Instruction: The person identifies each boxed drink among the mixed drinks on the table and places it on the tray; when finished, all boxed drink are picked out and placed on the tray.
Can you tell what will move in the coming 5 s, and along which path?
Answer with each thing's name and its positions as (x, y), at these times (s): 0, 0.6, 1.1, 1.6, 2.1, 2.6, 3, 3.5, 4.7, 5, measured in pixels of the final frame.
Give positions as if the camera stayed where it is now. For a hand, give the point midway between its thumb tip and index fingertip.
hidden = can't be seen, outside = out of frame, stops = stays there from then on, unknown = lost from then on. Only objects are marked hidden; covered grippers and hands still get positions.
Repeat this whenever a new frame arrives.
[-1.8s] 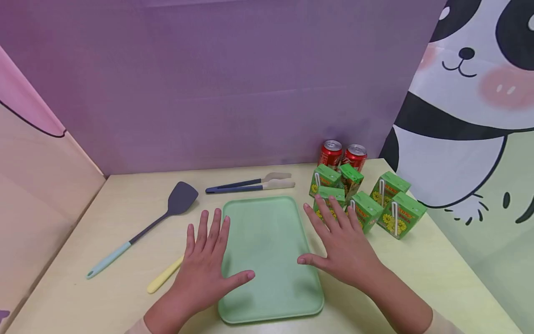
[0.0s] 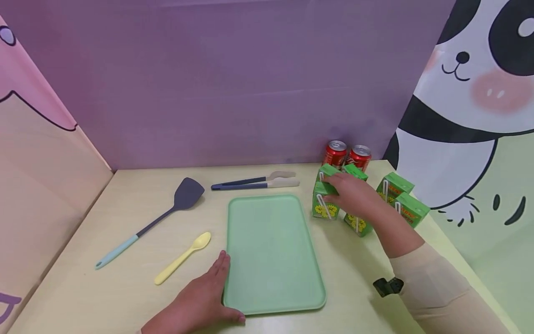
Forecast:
green drink carton with yellow flowers: (326, 200) (279, 192) (251, 197) stops
green drink carton with yellow flowers: (359, 224) (359, 224) (359, 224) (359, 224) (359, 224) (359, 224) (366, 211) (361, 211) (291, 197) (286, 198)
right hand: (331, 190) (285, 183) (257, 189) (255, 191) (278, 177) (340, 175) (364, 197) (365, 198) (295, 190) (292, 189)

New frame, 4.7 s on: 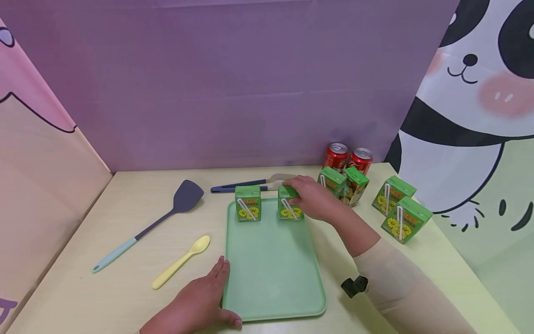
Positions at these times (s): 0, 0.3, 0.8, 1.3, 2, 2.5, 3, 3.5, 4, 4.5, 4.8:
green drink carton with yellow flowers: (332, 182) (332, 182) (332, 182) (332, 182) (327, 188) (329, 188) (324, 205) (290, 220) (255, 234) (250, 233) (250, 232)
right hand: (296, 193) (292, 192) (293, 188) (327, 169) (338, 177) (338, 178) (330, 193) (296, 210) (263, 221) (257, 221) (266, 208)

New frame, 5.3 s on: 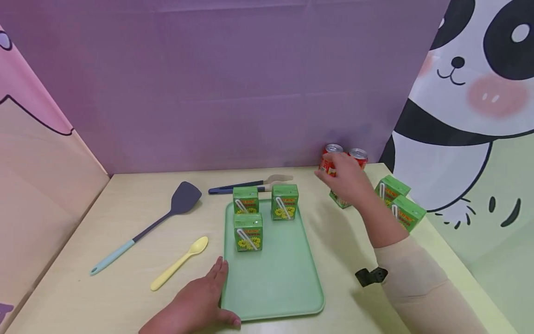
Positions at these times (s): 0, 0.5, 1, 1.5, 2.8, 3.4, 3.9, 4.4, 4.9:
green drink carton with fruit picture: (340, 199) (343, 188) (343, 188) (334, 188) (286, 226) stops
right hand: (327, 166) (354, 171) (353, 174) (340, 175) (292, 214) (293, 214) (333, 186) (394, 189) (408, 209)

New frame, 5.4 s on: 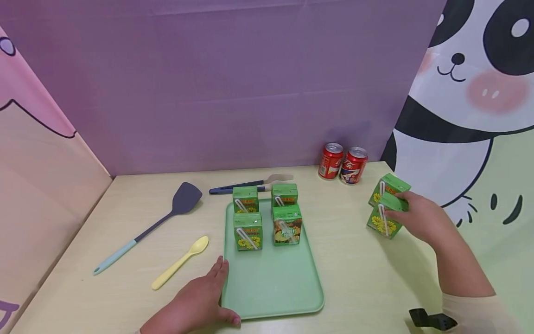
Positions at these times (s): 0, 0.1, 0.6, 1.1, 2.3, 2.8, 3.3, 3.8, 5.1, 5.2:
green drink carton with yellow flowers: (387, 215) (382, 215) (347, 224) (310, 240) (251, 264) stops
green drink carton with yellow flowers: (390, 187) (390, 187) (390, 187) (390, 187) (390, 187) (390, 187) (390, 187) (386, 194) (371, 197) (366, 198)
right hand: (395, 204) (389, 204) (353, 213) (316, 230) (256, 249) (277, 222) (346, 178) (392, 173) (380, 189) (374, 190)

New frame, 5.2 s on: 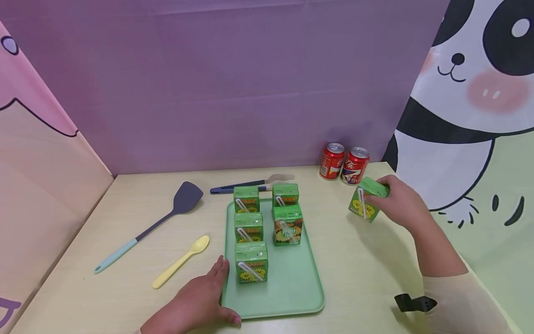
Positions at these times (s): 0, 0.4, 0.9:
green drink carton with yellow flowers: (368, 199) (344, 213) (311, 243)
right hand: (376, 190) (351, 204) (321, 233)

